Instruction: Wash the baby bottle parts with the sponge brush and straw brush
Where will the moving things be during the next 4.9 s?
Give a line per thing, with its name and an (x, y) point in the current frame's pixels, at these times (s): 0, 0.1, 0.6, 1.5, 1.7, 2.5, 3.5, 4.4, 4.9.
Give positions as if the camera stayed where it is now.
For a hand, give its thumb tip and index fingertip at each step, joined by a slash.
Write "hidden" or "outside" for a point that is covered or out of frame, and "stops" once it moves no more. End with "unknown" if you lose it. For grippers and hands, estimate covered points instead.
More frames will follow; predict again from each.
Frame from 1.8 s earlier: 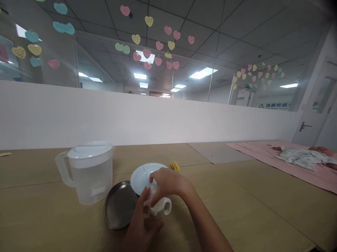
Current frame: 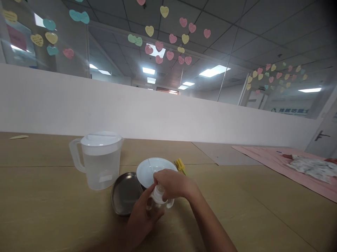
white screw collar ring: (158, 195) (159, 194) (163, 193) (189, 149) (186, 149) (162, 152) (158, 176) (158, 181) (158, 181)
clear silicone nipple: (160, 189) (160, 188) (163, 185) (194, 146) (191, 146) (165, 148) (167, 169) (164, 174) (164, 174)
bottle straw with white weight: hidden hidden hidden (162, 164) (165, 175) (157, 176) hidden hidden hidden
left hand: (161, 208)/(156, 185) (160, 209)/(156, 186) (160, 211)/(157, 189) (164, 161)/(163, 171) (164, 169)/(164, 173) (168, 156)/(168, 149) (161, 175)/(161, 163) (143, 159)/(146, 158) (82, 133)/(70, 136)
right hand: (162, 201)/(157, 187) (165, 202)/(156, 187) (167, 184)/(162, 185) (199, 146)/(193, 146) (198, 147)/(191, 145) (164, 148)/(162, 148) (168, 170)/(171, 171) (167, 171)/(167, 169) (174, 165)/(175, 165)

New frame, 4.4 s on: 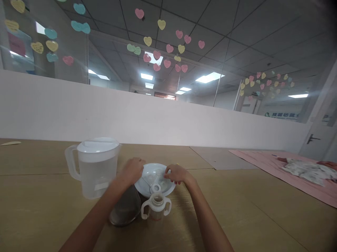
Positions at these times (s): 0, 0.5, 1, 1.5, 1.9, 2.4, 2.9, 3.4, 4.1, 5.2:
translucent lidded pitcher: (98, 168) (98, 168) (107, 159) (120, 151) (120, 151) (127, 165) (129, 161) (101, 167) (97, 169) (97, 169)
yellow sponge brush with green handle: (187, 180) (187, 180) (187, 180) (187, 180) (187, 180) (187, 180) (187, 180) (187, 180) (186, 179) (184, 165)
left hand: (141, 166)/(145, 165) (81, 140)/(68, 143) (126, 145)/(118, 131) (140, 151)/(139, 133) (139, 149)/(135, 131) (147, 153)/(143, 131) (144, 150)/(140, 130) (96, 139)/(73, 141) (88, 133)/(64, 134) (159, 174)/(156, 179)
right hand: (165, 177)/(166, 175) (172, 170)/(173, 171) (177, 167)/(178, 168) (179, 168)/(180, 168) (178, 168)/(180, 169) (179, 168)/(180, 169) (180, 169)/(181, 170) (181, 169)/(183, 171) (186, 189)/(188, 189) (187, 169)/(186, 166)

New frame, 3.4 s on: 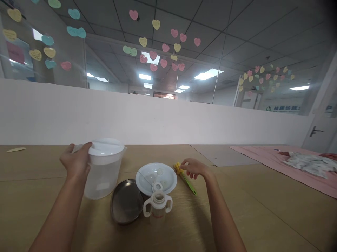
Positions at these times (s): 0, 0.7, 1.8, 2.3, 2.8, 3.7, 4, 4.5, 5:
bottle straw with white weight: hidden hidden (159, 178) (153, 159) (147, 160) (142, 154) stops
yellow sponge brush with green handle: (184, 177) (185, 177) (182, 163) (166, 154) (162, 154) (157, 161) (164, 154) stops
left hand: (97, 142)/(75, 145) (88, 137)/(65, 139) (159, 173)/(158, 178) (154, 158)/(156, 157) (152, 151)/(153, 156) (141, 146)/(144, 142) (143, 145)/(147, 142) stops
right hand: (181, 168)/(183, 169) (187, 187)/(189, 187) (187, 167)/(186, 164) (178, 164)/(174, 162) (176, 165)/(170, 164) (173, 170)/(166, 167) (179, 161)/(172, 158) (180, 162)/(172, 156) (180, 160)/(172, 154)

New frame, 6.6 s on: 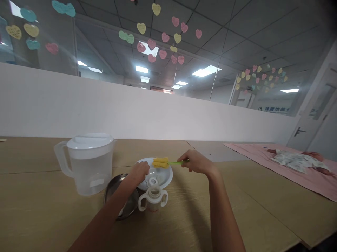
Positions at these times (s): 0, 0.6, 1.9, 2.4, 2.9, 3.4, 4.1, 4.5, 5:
clear bottle cap: hidden hidden hidden hidden hidden hidden (150, 159) (145, 153) (145, 151)
clear silicone nipple: hidden (148, 159) (151, 147) (151, 148) (116, 195) stops
yellow sponge brush with green handle: (171, 162) (171, 160) (168, 152) (169, 150) (177, 158) (176, 161) (177, 154) (170, 154) (170, 150)
left hand: (144, 174)/(148, 175) (151, 159)/(148, 164) (151, 148)/(155, 145) (151, 145)/(153, 143) (118, 180)/(127, 169) unknown
right hand: (186, 166)/(178, 163) (184, 164)/(177, 161) (180, 157)/(171, 153) (180, 158)/(172, 149) (189, 161)/(182, 157) (188, 163)/(181, 160) (189, 159)/(183, 155) (185, 157)/(179, 152) (184, 155)/(179, 149)

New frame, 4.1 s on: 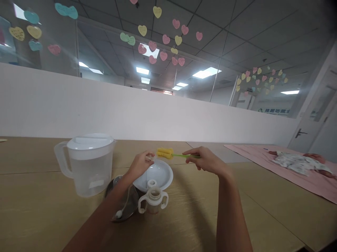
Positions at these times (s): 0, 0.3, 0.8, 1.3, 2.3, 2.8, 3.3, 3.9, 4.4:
clear bottle cap: (150, 160) (145, 154) (145, 152) (149, 151) (128, 171) (117, 183) (117, 183) (117, 183) hidden
white screw collar ring: (152, 183) (152, 183) (152, 183) (152, 183) (152, 183) (147, 169) (142, 153) (132, 160) (114, 200)
yellow sponge brush with green handle: (177, 155) (171, 155) (170, 151) (171, 149) (166, 171) (169, 176) (168, 154) (177, 147) (176, 149)
left hand: (154, 163)/(156, 158) (151, 156)/(150, 145) (150, 154)/(148, 149) (149, 149)/(148, 153) (129, 181)/(129, 183) (153, 188)/(150, 191) (150, 161)/(147, 147) (135, 164)/(137, 156) unknown
right hand: (190, 160)/(183, 156) (186, 158)/(179, 153) (184, 156)/(179, 150) (186, 155)/(180, 149) (177, 172)/(170, 171) (180, 176)/(171, 177) (182, 157)/(175, 152) (186, 154)/(181, 149) (185, 155)/(181, 150)

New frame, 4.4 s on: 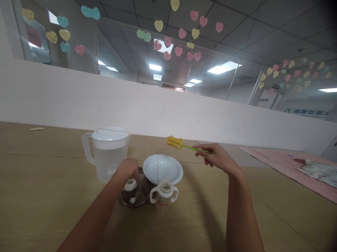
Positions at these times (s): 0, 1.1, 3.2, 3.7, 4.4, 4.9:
baby bottle with white handles: (164, 194) (152, 151) (174, 198) stops
bottle straw with white weight: (138, 191) (138, 191) (138, 191) (136, 191) (147, 149) (159, 144)
yellow sponge brush with green handle: (187, 146) (184, 154) (188, 179) stops
thin wire straw brush: (158, 168) (158, 168) (158, 168) (158, 168) (158, 168) (176, 132)
right hand: (198, 153)/(193, 148) (196, 156)/(192, 156) unknown

